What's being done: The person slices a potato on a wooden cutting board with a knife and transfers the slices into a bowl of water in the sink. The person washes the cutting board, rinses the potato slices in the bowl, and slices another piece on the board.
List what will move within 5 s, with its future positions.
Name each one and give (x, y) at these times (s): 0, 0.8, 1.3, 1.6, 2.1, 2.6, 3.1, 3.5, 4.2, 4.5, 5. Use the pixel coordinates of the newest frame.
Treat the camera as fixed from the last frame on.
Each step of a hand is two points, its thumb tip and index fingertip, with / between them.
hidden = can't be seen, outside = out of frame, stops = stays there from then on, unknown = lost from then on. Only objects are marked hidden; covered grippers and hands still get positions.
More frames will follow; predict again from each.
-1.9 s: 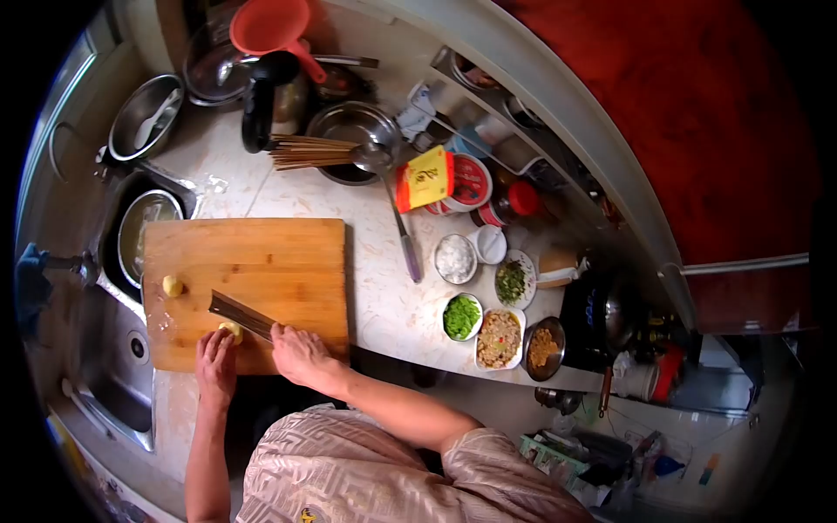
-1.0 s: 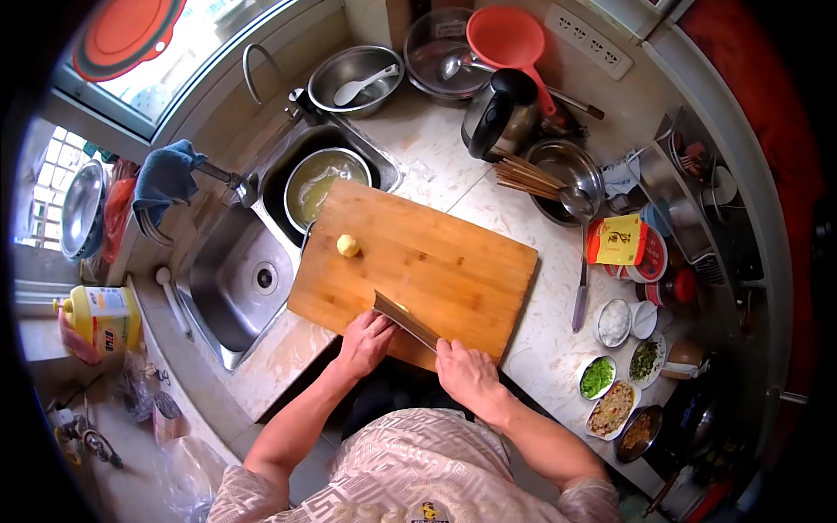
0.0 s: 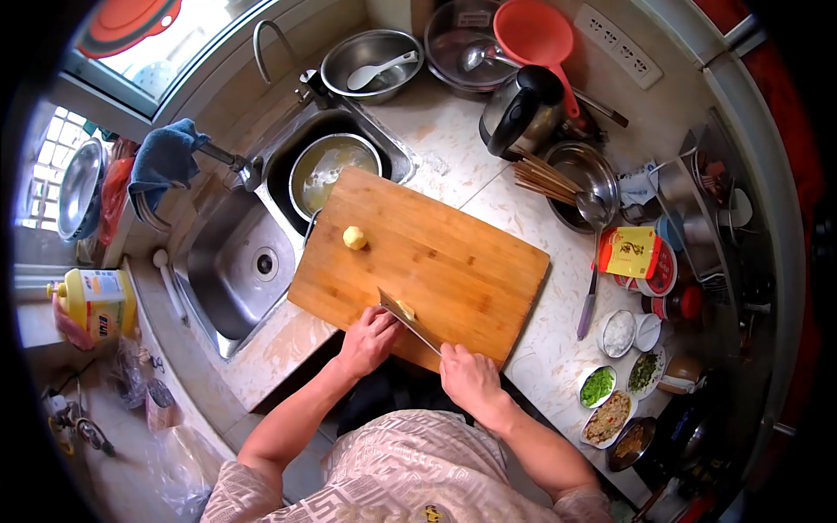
steel cleaver: (409, 323) (411, 326) (411, 325) (412, 318) (418, 311) (426, 302) (410, 313) (415, 313) (419, 311) (416, 311) (423, 308)
larger peeled yellow potato piece: (398, 314) (396, 315) (397, 313) (398, 309) (387, 313) (393, 302) (392, 302) (388, 299) (395, 300) stops
left hand: (394, 335)/(406, 322) (396, 333)/(404, 321) (397, 333)/(403, 321) (399, 330)/(404, 319) (390, 321)/(383, 302) (389, 304)/(378, 298) (389, 322)/(396, 308) stops
right hand: (447, 358)/(451, 359) (448, 359)/(453, 360) (451, 357)/(454, 359) (447, 348)/(451, 351) (452, 345)/(457, 336) (448, 332)/(454, 339) (443, 348)/(452, 350) stops

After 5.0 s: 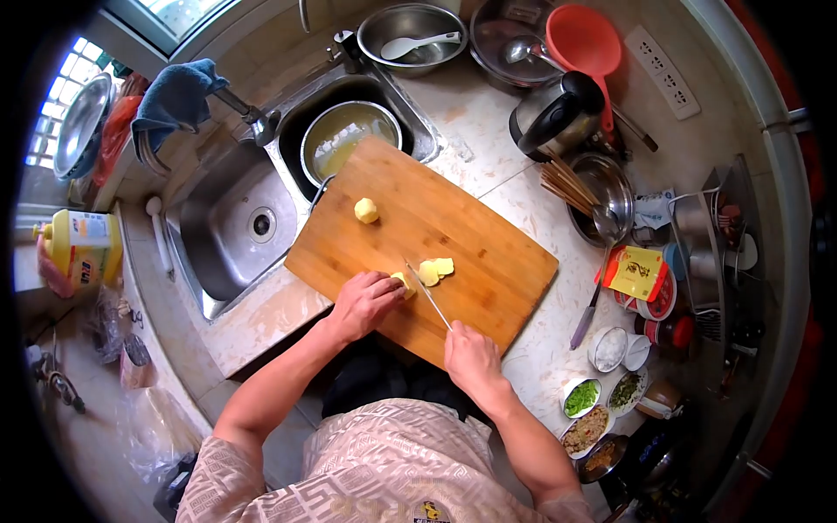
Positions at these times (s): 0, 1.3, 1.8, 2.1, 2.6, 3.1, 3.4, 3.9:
steel cleaver: (429, 295) (418, 306) (417, 304) (425, 305) (439, 295) (419, 300) (428, 296) (413, 301)
left hand: (396, 302)/(405, 291) (394, 299)/(403, 291) (397, 299)/(404, 290) (397, 299)/(403, 289) (400, 305)/(403, 291) (391, 298)/(380, 278) (386, 288)/(378, 273) (387, 301)/(394, 286)

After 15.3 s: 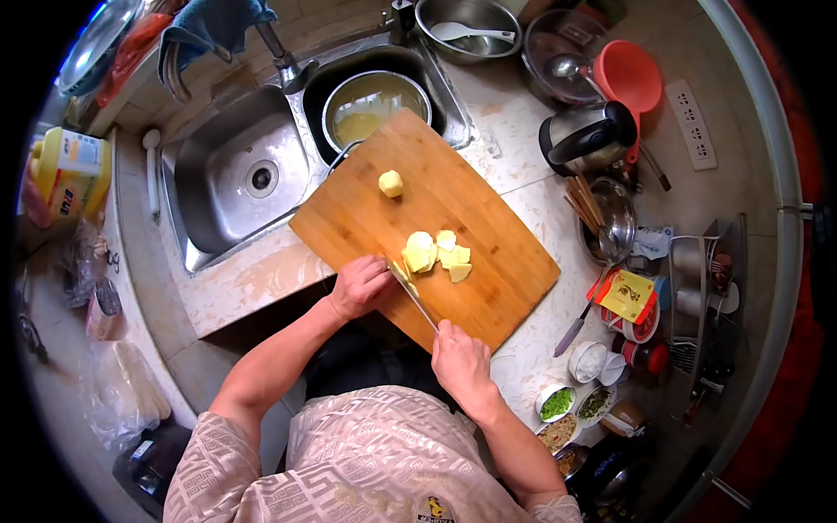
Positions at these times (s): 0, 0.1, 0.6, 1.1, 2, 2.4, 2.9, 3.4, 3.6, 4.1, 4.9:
steel cleaver: (415, 298) (414, 299) (420, 286) (416, 283) (417, 290) (414, 284) (413, 293) (411, 286) (412, 284) (410, 288) (442, 284)
larger peeled yellow potato piece: (394, 272) (393, 271) (396, 272) (394, 274) (394, 272) (393, 273) (394, 272) (395, 273) (393, 272) (392, 272) (411, 280)
right hand: (440, 333)/(446, 339) (439, 334)/(445, 340) (440, 327)/(449, 332) (436, 322)/(444, 326) (433, 326)/(442, 331) (433, 327)/(441, 333) (432, 333)/(440, 337) (429, 323)/(437, 328) (432, 326)/(440, 332) (429, 329)/(437, 334) (452, 334)/(462, 321)

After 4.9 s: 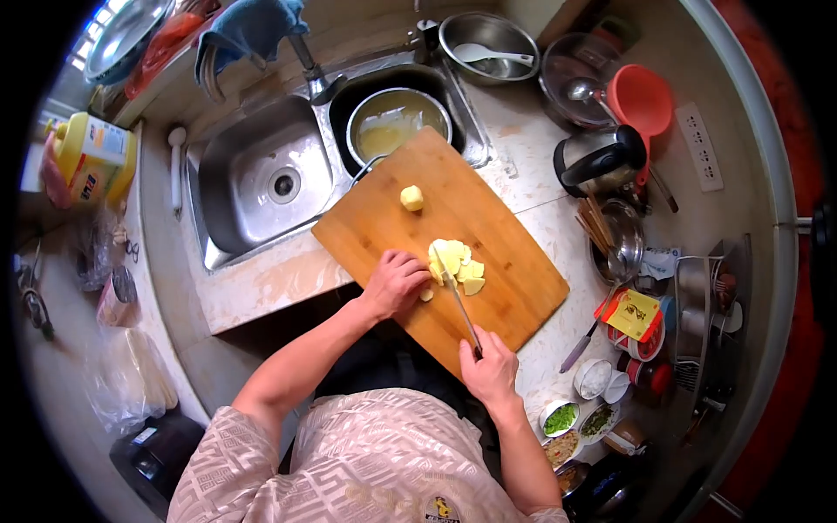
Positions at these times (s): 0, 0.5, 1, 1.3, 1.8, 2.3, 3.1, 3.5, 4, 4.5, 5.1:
steel cleaver: (456, 295) (478, 310) (459, 330) (433, 316) (454, 293) (439, 297) stops
smaller peeled yellow potato piece: (412, 197) (412, 197) (406, 201) (402, 204) (417, 283) (421, 278) stops
left hand: (421, 284)/(423, 275) (466, 316)/(478, 251) (446, 230)/(466, 208) (410, 213)/(412, 190) (415, 292)/(422, 274) (414, 285)/(427, 278) stops
right hand: (464, 343)/(474, 332) (482, 350)/(496, 323) (483, 372)/(494, 348) (452, 348)/(451, 343) (464, 333)/(468, 328) (456, 344)/(462, 339) (453, 342)/(460, 344) (455, 342)/(460, 345) (449, 340)/(455, 341) (449, 338)/(455, 339) (454, 333)/(459, 336)

